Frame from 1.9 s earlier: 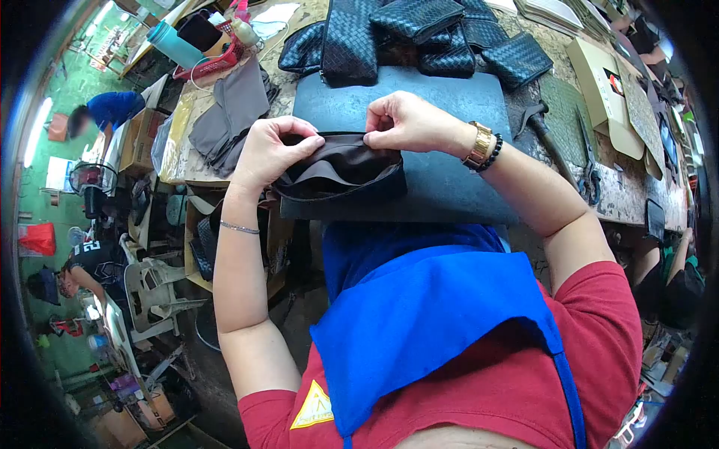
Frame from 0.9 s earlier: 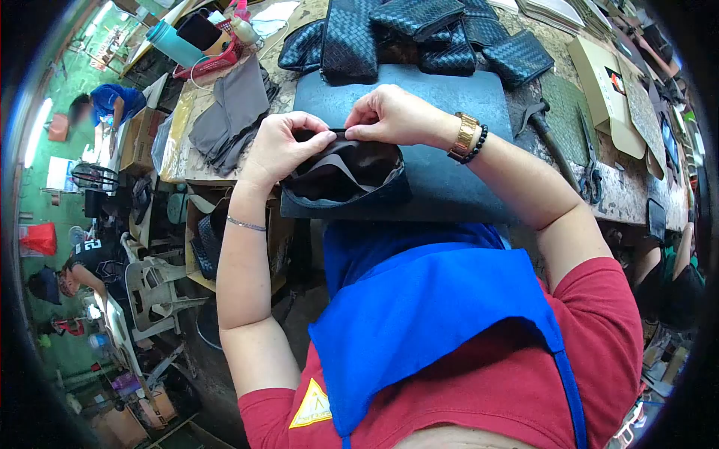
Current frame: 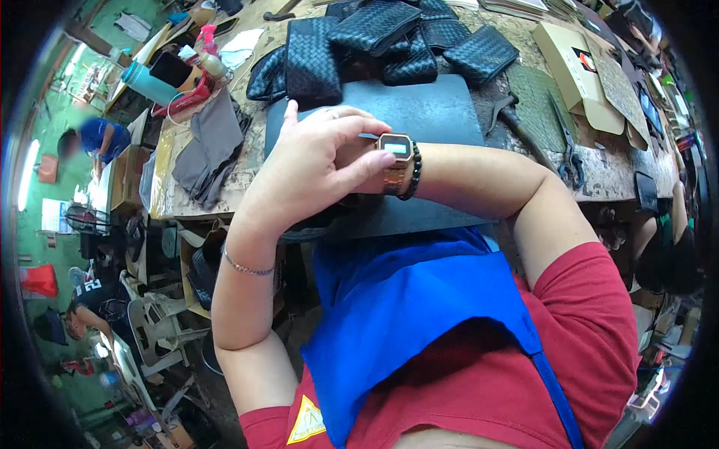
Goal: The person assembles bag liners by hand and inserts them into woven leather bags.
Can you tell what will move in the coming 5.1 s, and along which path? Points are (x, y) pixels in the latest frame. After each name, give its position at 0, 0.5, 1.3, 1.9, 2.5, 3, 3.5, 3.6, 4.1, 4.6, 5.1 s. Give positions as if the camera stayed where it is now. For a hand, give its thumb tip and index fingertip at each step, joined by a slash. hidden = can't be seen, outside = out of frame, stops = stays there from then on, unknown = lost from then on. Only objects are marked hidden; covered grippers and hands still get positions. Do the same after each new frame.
black woven leather pouch with brown lining: (335, 211) (354, 200) (326, 198) (317, 203) (320, 193) (322, 194) (325, 193) (325, 194) (321, 190) (322, 196) (320, 157)
left hand: (381, 158)/(378, 136) (378, 166)/(377, 138) (287, 178)/(287, 159) (273, 195)/(276, 176) (274, 183)/(270, 184) (274, 177)/(269, 183) (278, 175)/(273, 182) (279, 179)/(273, 182) (272, 187)/(256, 163) (268, 186)/(257, 163) (241, 164)/(230, 144)
right hand: (299, 176)/(286, 158) (299, 184)/(287, 165) (315, 156)/(317, 150) (290, 175)/(283, 163) (318, 161)/(314, 155) (307, 163)/(308, 155) (297, 167)/(302, 161) (293, 169)/(297, 162) (292, 166)/(293, 159) (295, 170)/(296, 163) (321, 105)/(315, 84)

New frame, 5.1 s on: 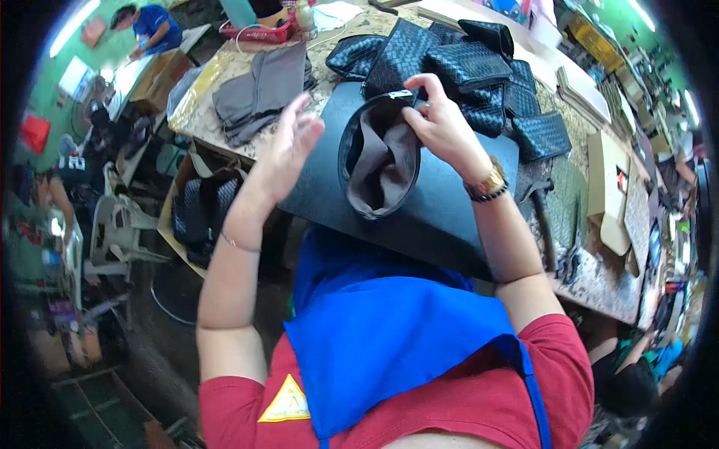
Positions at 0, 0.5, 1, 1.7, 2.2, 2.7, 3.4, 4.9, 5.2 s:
black woven leather pouch with brown lining: (381, 155) (374, 179) (366, 208) (353, 157) (355, 157) (354, 160) (360, 172) (385, 176) (390, 173)
left hand: (318, 123)/(303, 97) (317, 158)/(323, 142) (334, 184)/(339, 182) (319, 136)/(324, 109) (322, 144)/(327, 106) (320, 148)/(327, 104) (345, 138)/(345, 108) (384, 142)/(392, 113) (384, 140)/(394, 109)
right hand: (407, 111)/(410, 89) (425, 196)/(412, 193) (373, 187)/(383, 171) (362, 125)/(367, 123) (366, 135)/(372, 134) (365, 135)/(369, 134) (378, 143)/(380, 140) (416, 144)/(424, 138) (430, 138)/(434, 136)

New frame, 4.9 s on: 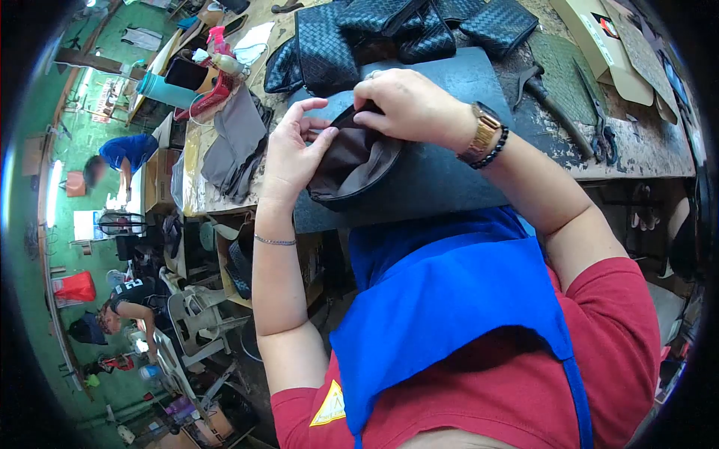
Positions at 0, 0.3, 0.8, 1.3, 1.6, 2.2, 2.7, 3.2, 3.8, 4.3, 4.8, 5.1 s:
black woven leather pouch with brown lining: (354, 161) (358, 154) (361, 156) (361, 158) (363, 160) (351, 154) (344, 159) (350, 156) (353, 158) (360, 157) (362, 156) (365, 149)
left hand: (335, 131)/(326, 103) (335, 130)/(327, 97) (343, 129)/(336, 95) (351, 121)/(345, 91) (368, 111)/(359, 84) (316, 125)/(314, 110) (312, 126)/(306, 108) (311, 126)/(316, 108) (319, 109)/(314, 94) (320, 107)/(313, 98) (331, 113)/(327, 110) (330, 110)/(328, 111)
right hand: (360, 116)/(366, 105) (371, 101)/(377, 96) (369, 100)/(379, 93) (369, 101)/(380, 94) (377, 103)/(381, 97) (343, 97)/(334, 86) (335, 103)/(326, 101) (342, 102)/(331, 92) (341, 108)/(330, 102) (339, 104)/(342, 99) (341, 102)/(340, 94) (345, 96)/(335, 88)

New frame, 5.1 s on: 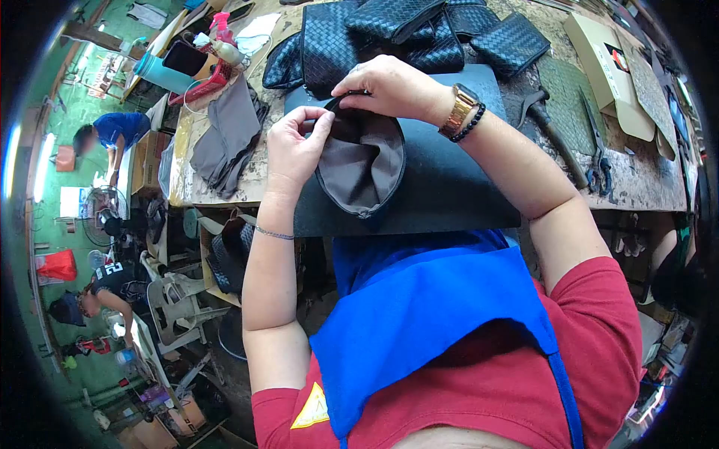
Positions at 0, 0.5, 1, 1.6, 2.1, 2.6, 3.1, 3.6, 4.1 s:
black woven leather pouch with brown lining: (362, 161) (330, 163) (327, 156) (330, 152) (335, 158) (346, 166) (328, 165) (279, 175) (286, 180)
left hand: (329, 116)/(327, 116) (304, 133)/(307, 116) (307, 128)/(303, 128) (311, 129)/(309, 120) (319, 133)/(319, 128) (331, 132)/(325, 129) (260, 164)/(259, 146) (282, 204)/(287, 181) (281, 202)/(290, 182)
right hand: (347, 104)/(338, 94) (348, 105)/(348, 98) (351, 104)/(355, 98) (351, 106)/(354, 102) (351, 112)/(355, 110) (343, 128)/(350, 124) (381, 134)/(386, 129) (353, 213)/(338, 176) (356, 195)/(347, 188)

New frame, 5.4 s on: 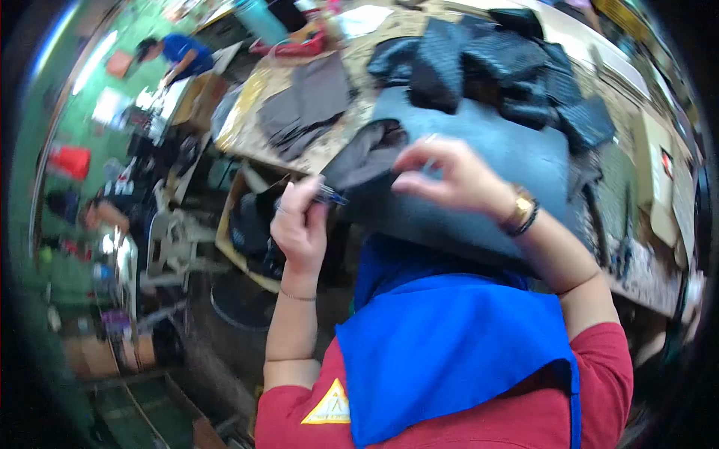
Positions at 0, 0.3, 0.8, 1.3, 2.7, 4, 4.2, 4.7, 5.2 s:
black woven leather pouch with brown lining: (362, 166) (209, 219) (208, 221) (250, 225) stops
black woven leather pouch: (438, 65) (435, 65) (434, 86) (406, 127) (419, 185) (415, 205) (419, 204) (419, 220) (436, 178)
left hand: (319, 195)/(311, 181) (183, 270)/(188, 260) (194, 245)/(198, 244) (304, 169)/(306, 153) (392, 136)/(396, 127) (396, 159)/(392, 140) (389, 151)/(392, 136) (399, 180)/(402, 163) (383, 123)/(395, 114)
right hand: (400, 189)/(405, 172) (442, 86)/(465, 66) (447, 102)/(473, 77) (444, 150)/(434, 115) (428, 141)/(423, 127) (412, 157)/(409, 138) (417, 155)/(399, 122) (428, 173)/(430, 163) (428, 123)/(434, 117)

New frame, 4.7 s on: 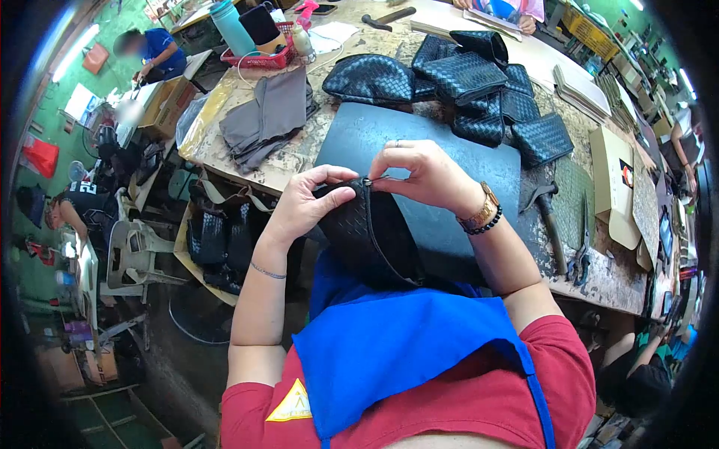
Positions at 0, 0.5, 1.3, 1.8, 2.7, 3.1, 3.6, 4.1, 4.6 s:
black woven leather pouch: (371, 233) (389, 193) (399, 187) stops
brown fabric bag liner: (282, 102) (282, 102) (282, 102) outside (345, 151) (369, 144) (387, 125) (400, 84) (430, 104)
left hand: (350, 195)/(354, 178) (337, 140)/(350, 131) (262, 140)/(263, 135) (263, 141)/(259, 135) (354, 123)/(342, 126) (387, 129)/(385, 134) (397, 131)/(387, 134) (386, 108)/(396, 109) (443, 83)/(454, 67)
right hand: (378, 188)/(379, 178) (381, 140)/(386, 135) (303, 109)/(304, 109) outside (369, 140)/(376, 121) (385, 158)/(387, 129) (407, 136)/(403, 122) (444, 103)/(442, 76) (481, 93)/(456, 83)

